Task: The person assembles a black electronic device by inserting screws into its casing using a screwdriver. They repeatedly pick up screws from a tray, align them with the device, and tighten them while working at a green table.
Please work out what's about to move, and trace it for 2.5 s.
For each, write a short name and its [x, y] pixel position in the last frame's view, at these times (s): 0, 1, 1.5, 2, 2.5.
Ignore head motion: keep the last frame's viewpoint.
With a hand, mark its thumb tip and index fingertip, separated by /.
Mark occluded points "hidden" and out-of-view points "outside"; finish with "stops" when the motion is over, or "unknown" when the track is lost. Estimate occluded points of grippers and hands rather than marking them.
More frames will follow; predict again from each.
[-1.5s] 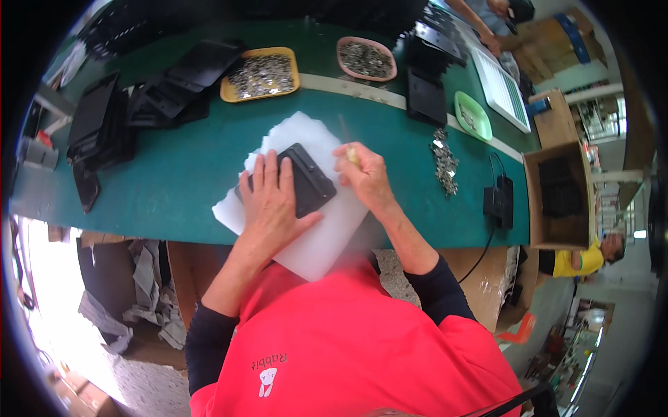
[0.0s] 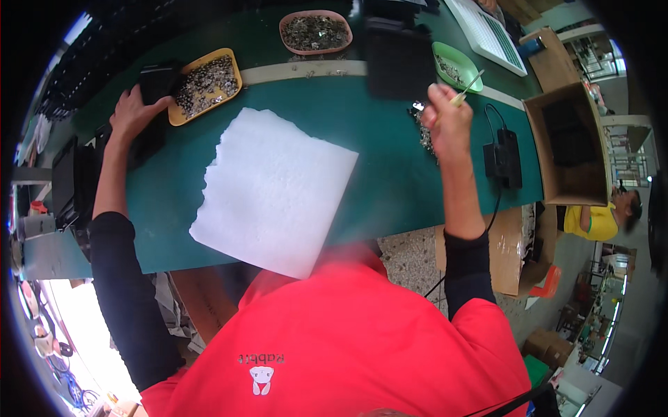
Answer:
black device casing: [160, 81] [167, 99] [281, 196] [276, 206] [272, 207]
yellow-handled screwdriver: [461, 95] [459, 81] [439, 89] [433, 104] [307, 153]
left hand: [167, 96]/[139, 83] [123, 115]/[170, 82] [260, 212]/[266, 201] [259, 222]/[241, 212] [292, 205]/[282, 182]
right hand: [430, 86]/[428, 87] [458, 82]/[450, 86] [431, 91]/[433, 84] [418, 106]/[417, 107] [314, 165]/[322, 163]

